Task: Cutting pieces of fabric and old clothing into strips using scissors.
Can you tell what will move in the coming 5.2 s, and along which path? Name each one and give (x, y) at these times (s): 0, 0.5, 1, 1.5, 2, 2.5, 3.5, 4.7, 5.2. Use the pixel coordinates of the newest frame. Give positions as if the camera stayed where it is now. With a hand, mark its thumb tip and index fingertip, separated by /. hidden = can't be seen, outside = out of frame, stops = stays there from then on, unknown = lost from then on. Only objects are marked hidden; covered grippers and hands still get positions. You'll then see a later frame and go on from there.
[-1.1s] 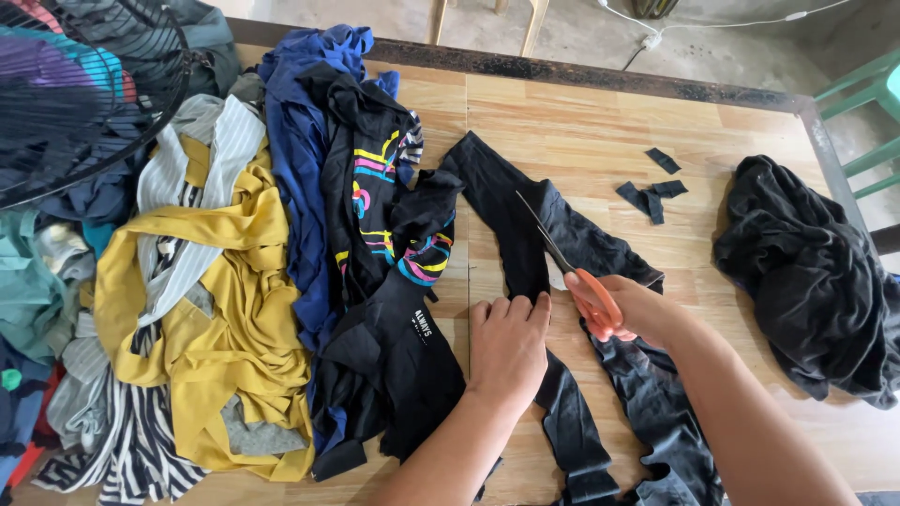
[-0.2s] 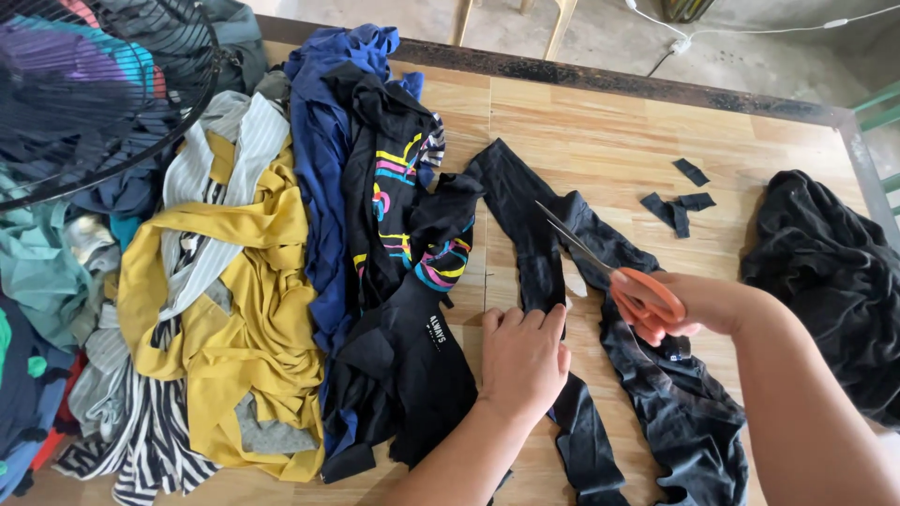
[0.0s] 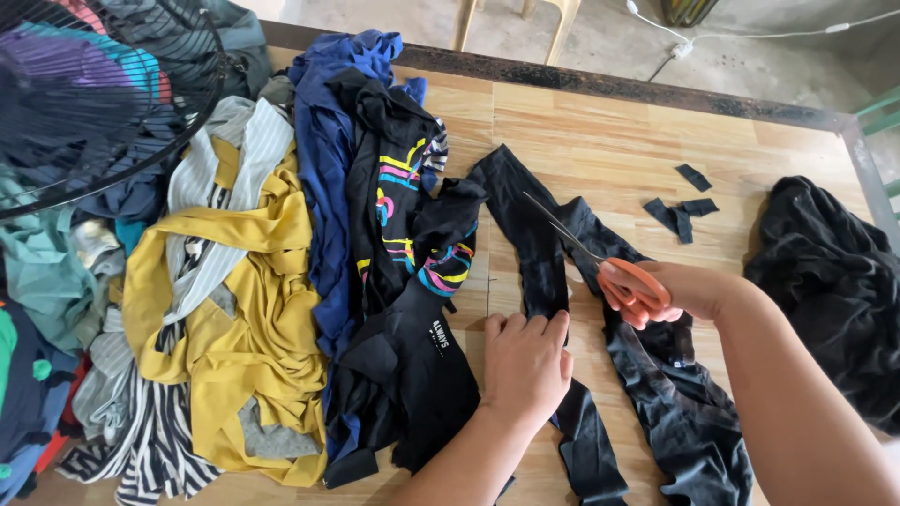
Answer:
orange-handled scissors: (602, 264) (588, 255) (578, 242) (564, 223) (552, 204) (578, 201) (590, 273) (611, 347) (613, 346)
black fabric strip: (551, 315) (550, 308) (549, 304) (549, 302) (547, 301) (555, 296) (551, 314) (579, 320) (580, 329)
left hand: (562, 348)/(561, 313) (566, 348)/(560, 313) (564, 348)/(562, 312) (565, 351)/(563, 312) (565, 349)/(561, 312) (575, 358)/(568, 312) (551, 302)/(504, 248) (539, 269)/(536, 258) (559, 266)/(566, 237)
right hand: (604, 264)/(628, 312) (585, 255)/(612, 300) (573, 251)/(606, 285) (555, 229)/(592, 267) (539, 210)/(578, 254) (574, 198)/(597, 251) (612, 286)/(594, 325) (619, 380)/(599, 379) (642, 378)/(585, 381)

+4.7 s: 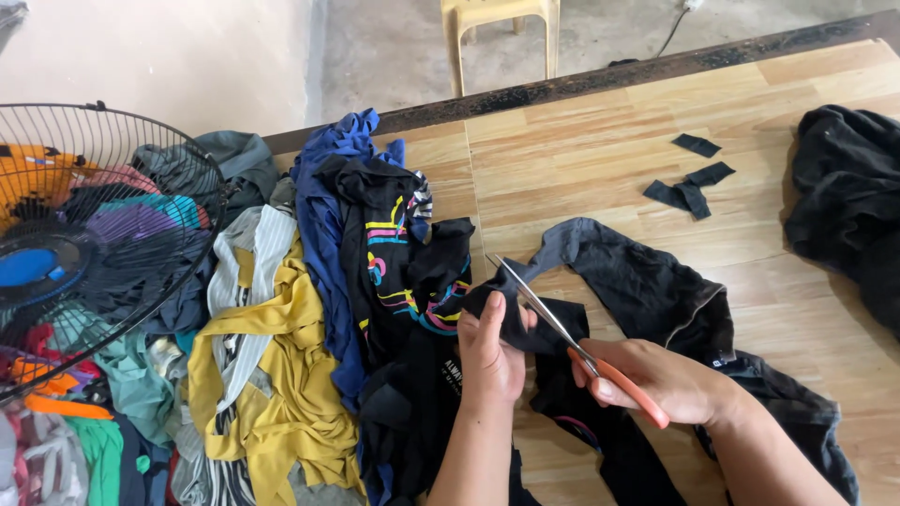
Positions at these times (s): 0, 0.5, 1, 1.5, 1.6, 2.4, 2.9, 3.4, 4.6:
orange-handled scissors: (582, 354) (579, 353) (575, 343) (564, 340) (563, 342) (662, 258) (616, 283) (624, 272) (635, 271)
black fabric strip: (546, 335) (541, 344) (545, 345) (544, 347) (541, 349) (565, 353) (561, 353) (558, 347) (564, 346)
left hand: (495, 297)/(498, 285) (508, 290)/(515, 260) (511, 290)/(543, 280) (516, 286)/(540, 280) (513, 285)/(537, 281) (566, 320)/(568, 309) (570, 321)/(565, 309) (556, 308)/(554, 299) (569, 328)/(552, 288)
right hand: (582, 387)/(588, 386) (591, 383)/(573, 391) (597, 369)/(579, 394) (558, 360)/(575, 383) (558, 361)/(573, 385) (609, 306)/(610, 286) (584, 322)/(591, 317) (588, 317)/(594, 311) (588, 316)/(594, 309)

